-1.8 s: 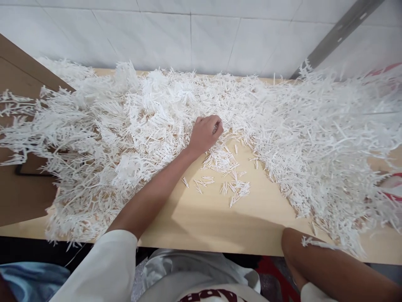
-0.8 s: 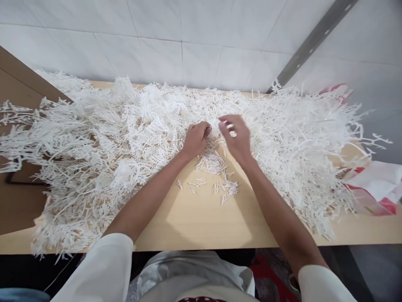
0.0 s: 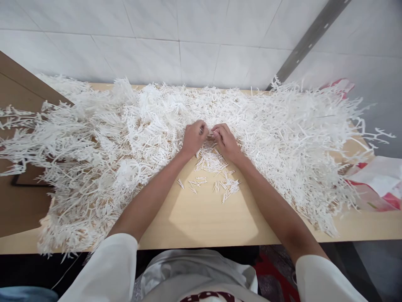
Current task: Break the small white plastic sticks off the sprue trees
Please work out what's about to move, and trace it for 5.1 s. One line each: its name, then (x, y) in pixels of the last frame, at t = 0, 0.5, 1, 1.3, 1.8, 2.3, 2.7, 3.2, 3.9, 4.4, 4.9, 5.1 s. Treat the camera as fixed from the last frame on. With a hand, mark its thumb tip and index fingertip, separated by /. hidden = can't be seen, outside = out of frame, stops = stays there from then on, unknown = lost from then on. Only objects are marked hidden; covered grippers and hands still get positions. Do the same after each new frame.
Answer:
left hand: (207, 126)/(206, 131) (212, 127)/(210, 131) (211, 128)/(211, 132) (212, 130)/(211, 134) (206, 123)/(205, 128) (210, 128)/(209, 133) (205, 124)/(204, 130) (209, 123)/(208, 129) (208, 131)/(211, 124) (214, 129)/(211, 127) (216, 135)/(214, 135) (213, 131)/(209, 135)
right hand: (215, 133)/(212, 137) (212, 132)/(213, 137) (211, 134)/(211, 137) (213, 137)/(216, 141) (214, 134)/(215, 138) (212, 136)/(215, 142) (215, 138)/(220, 143) (211, 135)/(210, 132) (213, 133)/(213, 130) (215, 131)/(216, 133) (218, 131)/(224, 143) (216, 136)/(224, 147)

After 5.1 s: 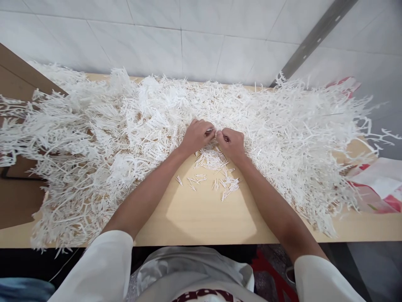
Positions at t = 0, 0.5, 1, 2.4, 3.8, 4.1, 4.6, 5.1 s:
small white plastic sprue branch: (210, 131) (205, 123) (207, 125) (203, 120) (205, 121) stops
small bunch of white plastic sticks: hidden (222, 128) (218, 127) hidden hidden hidden (266, 195) hidden
left hand: (214, 127)/(210, 132) (209, 123)/(208, 126) (211, 124)/(209, 126) (208, 120)/(208, 122) stops
right hand: (217, 132)/(225, 144) (217, 127)/(214, 125) (214, 125)/(212, 123) (219, 128)/(220, 134) (185, 200)/(195, 202) (189, 221)/(196, 221) (282, 195)/(269, 188) (224, 133)/(222, 131)

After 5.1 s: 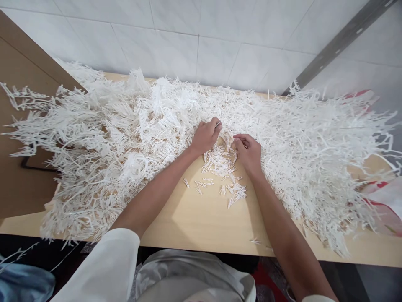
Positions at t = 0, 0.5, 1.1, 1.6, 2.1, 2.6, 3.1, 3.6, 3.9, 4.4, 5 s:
small white plastic sprue branch: (217, 125) (220, 130) (225, 135) (226, 134) (214, 124) (221, 128) (222, 135) (216, 128) (219, 130) (220, 129) (218, 126)
left hand: (221, 125)/(219, 129) (223, 129)/(221, 132) (225, 136)/(223, 136) (225, 136)/(224, 136) (216, 124)/(216, 125) (224, 129)/(223, 130) (224, 137)/(220, 141) (221, 128)/(217, 132) (223, 131)/(219, 134) (221, 130)/(219, 132) (222, 124)/(218, 132)
right hand: (235, 139)/(233, 137) (225, 131)/(224, 130) (228, 135)/(228, 139) (229, 135)/(227, 140) (237, 132)/(234, 139) (224, 134)/(222, 133) (228, 136)/(230, 141) (229, 133)/(226, 131) (226, 131)/(224, 131) (223, 134)/(222, 137) (225, 133)/(228, 129)

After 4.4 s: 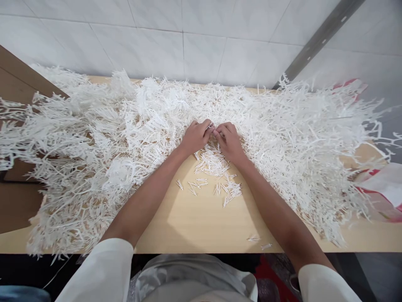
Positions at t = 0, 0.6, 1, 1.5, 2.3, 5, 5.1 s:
left hand: (213, 128)/(211, 130) (212, 121)/(209, 130) (212, 122)/(209, 129) (210, 121)/(210, 128) (205, 127)/(216, 114) (209, 131)/(215, 125) (208, 131)/(215, 125)
right hand: (215, 132)/(214, 135) (216, 131)/(219, 126) (210, 137)/(210, 138) (214, 140)/(221, 147) (219, 131)/(218, 137) unknown

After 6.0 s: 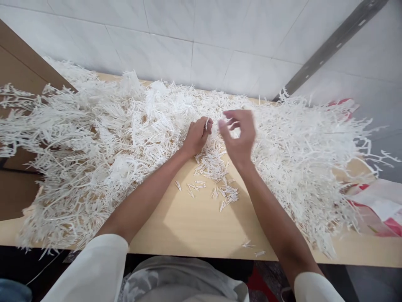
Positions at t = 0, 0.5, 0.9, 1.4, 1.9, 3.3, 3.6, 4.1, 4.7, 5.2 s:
small white plastic sprue branch: (207, 124) (211, 131) (214, 134) (211, 130) (217, 135) (210, 129) (210, 132) (205, 127) (211, 132) (210, 130)
left hand: (212, 124)/(213, 127) (215, 133)/(216, 131) (216, 136)/(218, 136) (215, 132)/(214, 134) (212, 137)/(213, 136) (211, 128)/(216, 128) (208, 132)/(215, 133) (206, 125)/(209, 126) (215, 131)/(215, 132) (214, 128)/(213, 130)

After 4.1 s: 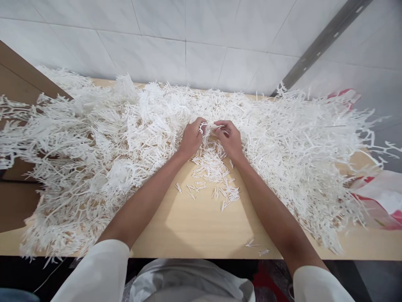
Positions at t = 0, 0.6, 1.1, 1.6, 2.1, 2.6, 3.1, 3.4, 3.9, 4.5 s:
small white plastic sprue branch: (202, 127) (208, 131) (207, 130) (210, 135) (205, 129) (208, 129) (209, 132) (206, 128) (202, 124) (209, 132)
left hand: (203, 125)/(206, 126) (212, 131)/(213, 132) (211, 127)/(210, 130) (212, 133)/(213, 134) (211, 127)/(210, 129) (212, 127)/(215, 127) (214, 129)/(212, 129) (209, 125)/(209, 126) (207, 123)/(209, 121) (215, 132)/(213, 132)
right hand: (216, 129)/(214, 128) (218, 126)/(218, 132) (213, 131)/(210, 132) (236, 120)/(227, 125) (211, 132)/(212, 136) (220, 127)/(215, 124) (219, 128)/(219, 129) (212, 132)/(213, 129) (223, 127)/(219, 120) (217, 131)/(216, 130)

